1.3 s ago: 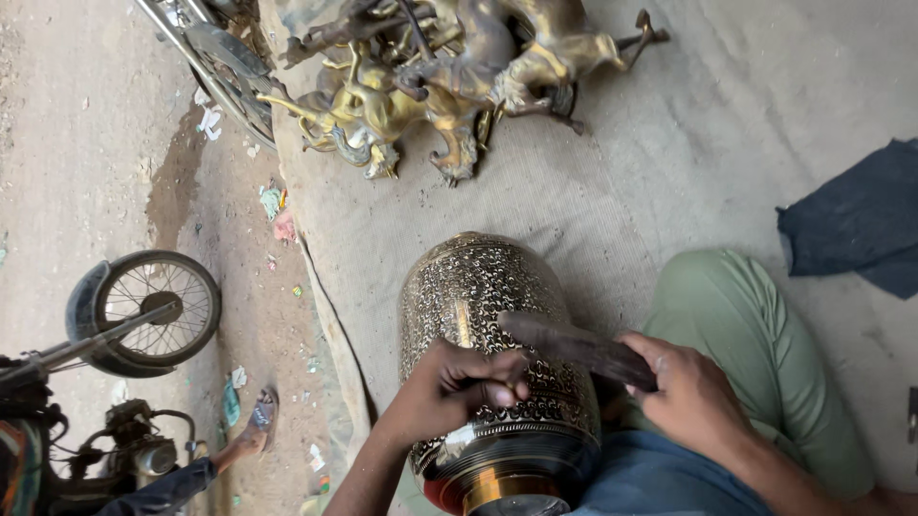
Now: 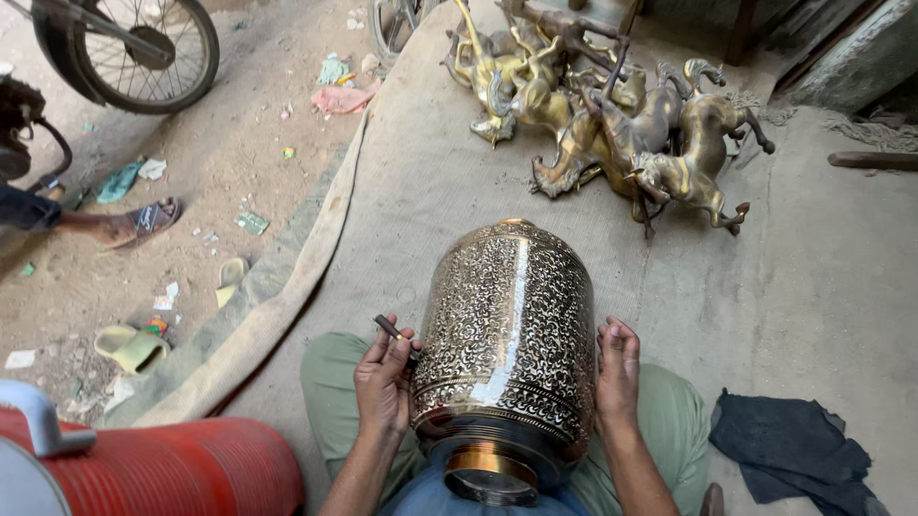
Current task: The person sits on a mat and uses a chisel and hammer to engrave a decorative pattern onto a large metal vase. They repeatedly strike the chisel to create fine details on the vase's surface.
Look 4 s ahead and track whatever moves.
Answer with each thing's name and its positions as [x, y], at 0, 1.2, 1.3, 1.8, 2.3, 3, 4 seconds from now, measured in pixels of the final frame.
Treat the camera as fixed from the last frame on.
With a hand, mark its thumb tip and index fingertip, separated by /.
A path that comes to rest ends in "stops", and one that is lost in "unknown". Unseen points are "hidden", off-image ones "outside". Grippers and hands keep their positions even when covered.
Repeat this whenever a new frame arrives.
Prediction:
large engraved black and brass vase: [505, 355] [462, 357] [462, 356] [478, 323] [502, 272] [522, 272] [507, 349]
small metal chisel: [396, 334] [274, 370] [273, 372] [350, 215] [386, 211] [453, 317] [403, 412]
left hand: [402, 340]/[393, 316] [291, 369]/[261, 352] [296, 372]/[264, 356] [349, 213]/[351, 179] [404, 208]/[382, 182] [464, 319]/[462, 289] [393, 435]/[406, 390]
right hand: [619, 316]/[610, 301] [594, 253]/[592, 241] [574, 248]/[563, 245] [591, 306]/[585, 297] [502, 389]/[535, 360] [491, 374]/[487, 372] [518, 477]/[493, 490]

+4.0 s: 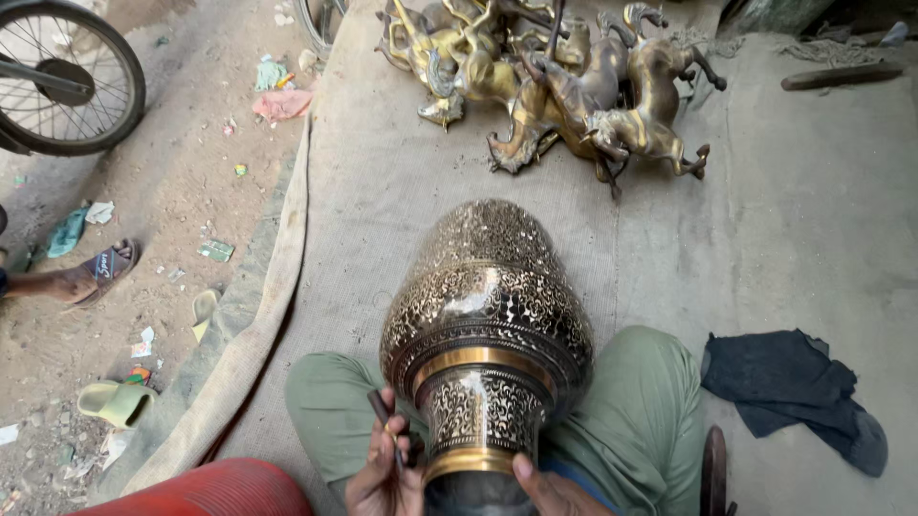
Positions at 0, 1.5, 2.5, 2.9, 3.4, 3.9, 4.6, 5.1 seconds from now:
large engraved black and brass vase: [485, 337] [455, 372] [481, 320] [479, 322] [474, 317] [471, 313] stops
small metal chisel: [387, 423] [316, 352] [379, 334] [438, 336] [461, 353] stops
dark wooden mallet stick: [713, 473] [713, 473] [711, 491] [745, 466] [595, 322] [506, 296] [486, 309] [511, 315]
left hand: [381, 449]/[387, 400] [327, 337]/[303, 319] [395, 349]/[378, 314] [451, 355]/[431, 315] [467, 363]/[455, 332] stops
right hand: [516, 463]/[495, 479] [555, 369]/[553, 332] [720, 450]/[750, 466] [719, 459]/[716, 478] [597, 380]/[610, 341] [574, 305]/[534, 280] [563, 309]/[511, 285] [567, 306]/[529, 304]

